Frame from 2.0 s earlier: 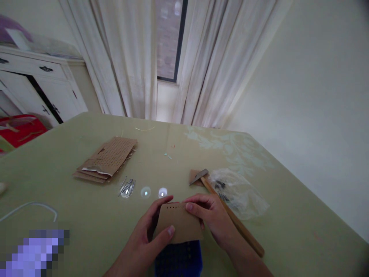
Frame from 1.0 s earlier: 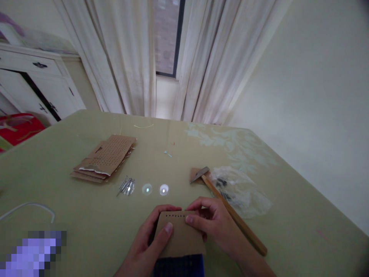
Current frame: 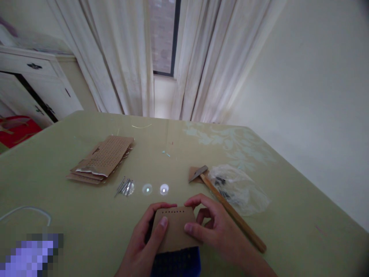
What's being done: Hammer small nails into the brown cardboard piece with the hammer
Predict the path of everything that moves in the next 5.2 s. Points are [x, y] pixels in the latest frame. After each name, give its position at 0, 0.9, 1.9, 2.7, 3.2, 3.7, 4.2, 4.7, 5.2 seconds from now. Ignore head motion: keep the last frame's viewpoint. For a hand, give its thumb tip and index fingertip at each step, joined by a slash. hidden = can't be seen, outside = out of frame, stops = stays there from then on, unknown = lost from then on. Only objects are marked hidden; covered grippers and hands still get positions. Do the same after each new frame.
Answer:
hammer with wooden handle: [227, 206] [227, 206] [227, 206] [227, 206] [227, 206] [227, 206] [226, 207] [233, 203] [229, 229]
small steel nail: hidden hidden [117, 188] [162, 207] [163, 207] [162, 206] [164, 207] [167, 208] [168, 208]
left hand: [169, 213]/[170, 209] [115, 189]/[117, 191] [109, 197]/[116, 199] [159, 206]/[161, 209] [160, 207]/[163, 211] [160, 209]/[163, 212] [161, 211]/[168, 210] [164, 212]/[170, 210] [164, 213]/[171, 211]
right hand: [183, 227]/[186, 209] [198, 197]/[194, 195] [203, 188]/[201, 187] [202, 188]/[202, 182] [203, 189]/[202, 182] [203, 188]/[202, 182] [205, 186]/[204, 180] [210, 182]/[207, 183] [203, 208]/[192, 202]

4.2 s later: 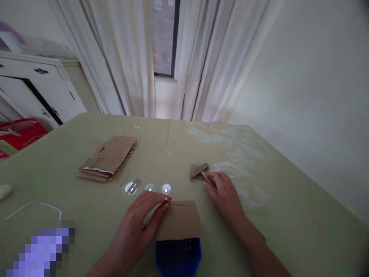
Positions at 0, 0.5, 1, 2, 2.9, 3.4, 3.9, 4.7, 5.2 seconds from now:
hammer with wooden handle: [226, 201] [232, 197] [225, 209] [232, 218] [229, 214] [225, 218] [223, 217] [224, 187] [235, 185]
small steel nail: hidden hidden hidden hidden hidden hidden hidden [150, 205] [167, 196]
left hand: [164, 204]/[170, 203] [167, 204]/[173, 203] [167, 205]/[173, 203] [165, 206]/[171, 210] [167, 205]/[172, 210] [170, 215]/[175, 202] [171, 214]/[176, 197] [148, 203]/[149, 206] [165, 189]/[167, 192]
right hand: [206, 182]/[205, 177] [211, 178]/[207, 180] [203, 199]/[193, 194] [199, 204]/[187, 203] [199, 201]/[186, 196] [198, 208]/[184, 203] [193, 207]/[181, 202] [199, 176]/[189, 178] [205, 176]/[201, 182]

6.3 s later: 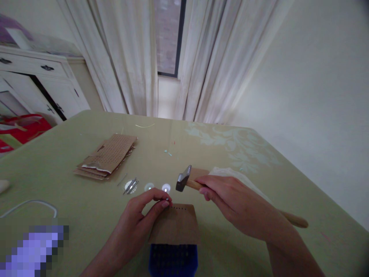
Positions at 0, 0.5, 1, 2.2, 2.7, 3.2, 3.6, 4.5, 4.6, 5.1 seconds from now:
hammer with wooden handle: [232, 199] [232, 199] [232, 198] [230, 208] [230, 208] [226, 210] [227, 205] [224, 205] [226, 200] [228, 201]
left hand: [166, 199]/[169, 205] [166, 200]/[171, 206] [167, 200]/[171, 209] [168, 203]/[172, 210] [167, 205]/[172, 212] [167, 206]/[173, 212] [169, 220]/[172, 197] [172, 216]/[173, 199] [163, 201]/[165, 191] [121, 178]/[124, 184]
right hand: [199, 189]/[192, 191] [199, 189]/[190, 190] [200, 189]/[193, 191] [200, 204]/[188, 198] [198, 203]/[185, 197] [195, 207]/[185, 205] [196, 201]/[185, 200] [193, 202]/[181, 200] [196, 197]/[184, 195] [198, 192]/[192, 200]

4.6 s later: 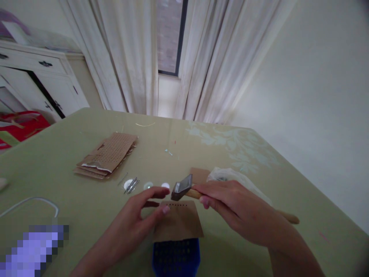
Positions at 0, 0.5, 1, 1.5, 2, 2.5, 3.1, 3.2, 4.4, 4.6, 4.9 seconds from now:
hammer with wooden handle: [229, 202] [232, 202] [236, 200] [236, 199] [236, 199] [236, 200] [236, 207] stops
small steel nail: [123, 178] [121, 179] [171, 201] [173, 201] [172, 201] [174, 202] [175, 206] stops
left hand: [164, 202]/[166, 191] [121, 178]/[124, 184] [167, 194]/[169, 199] [169, 198]/[172, 202] [170, 199]/[173, 204] [170, 201]/[174, 205] [170, 202]/[175, 206] [171, 202]/[175, 206] [172, 204]/[176, 209] stops
right hand: [199, 198]/[186, 196] [201, 193]/[194, 201] [204, 190]/[199, 199] [203, 191]/[195, 195] [202, 192]/[195, 196] [203, 193]/[195, 197] [205, 200]/[195, 201] [205, 201]/[194, 201] [202, 204]/[189, 200] stops

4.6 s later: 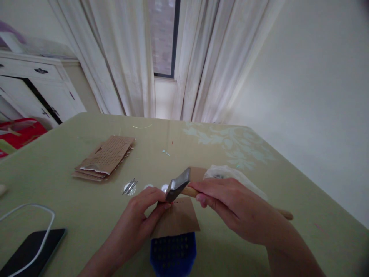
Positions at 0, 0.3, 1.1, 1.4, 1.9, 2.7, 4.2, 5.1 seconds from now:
hammer with wooden handle: [225, 200] [225, 200] [227, 198] [225, 197] [218, 201] [226, 193] [232, 196] [232, 196]
small steel nail: hidden hidden hidden hidden hidden [129, 184] [170, 198] [170, 199]
left hand: [169, 202]/[173, 206] [169, 202]/[173, 208] [169, 217]/[170, 193] [171, 216]/[171, 194] [171, 217]/[173, 190] [132, 181]/[133, 179] [167, 196]/[171, 201] [169, 198]/[174, 203]
right hand: [196, 198]/[184, 194] [195, 199]/[183, 195] [199, 193]/[188, 194] [197, 193]/[187, 194] [190, 201]/[180, 200] [197, 187]/[201, 198] [202, 189]/[204, 201] [202, 191]/[203, 203]

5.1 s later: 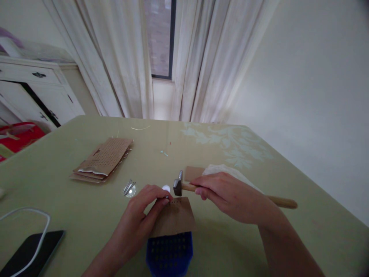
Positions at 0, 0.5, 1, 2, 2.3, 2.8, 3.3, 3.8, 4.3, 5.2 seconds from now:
hammer with wooden handle: [228, 193] [228, 194] [227, 190] [226, 197] [225, 196] [222, 200] [222, 196] [218, 200] [218, 199] [223, 194]
left hand: [166, 197]/[171, 202] [166, 198]/[172, 204] [167, 198]/[172, 204] [168, 200]/[174, 205] [168, 200]/[175, 204] [168, 202]/[173, 210] [174, 212]/[175, 200] [172, 212]/[173, 207] [172, 240]/[172, 199] [166, 233]/[172, 198]
right hand: [199, 189]/[200, 202] [198, 190]/[200, 201] [197, 183]/[190, 187] [195, 194]/[185, 192] [195, 193]/[185, 192] [193, 199]/[182, 198] [192, 194]/[181, 194] [191, 200]/[184, 207] [189, 201]/[182, 204] [196, 192]/[184, 191]

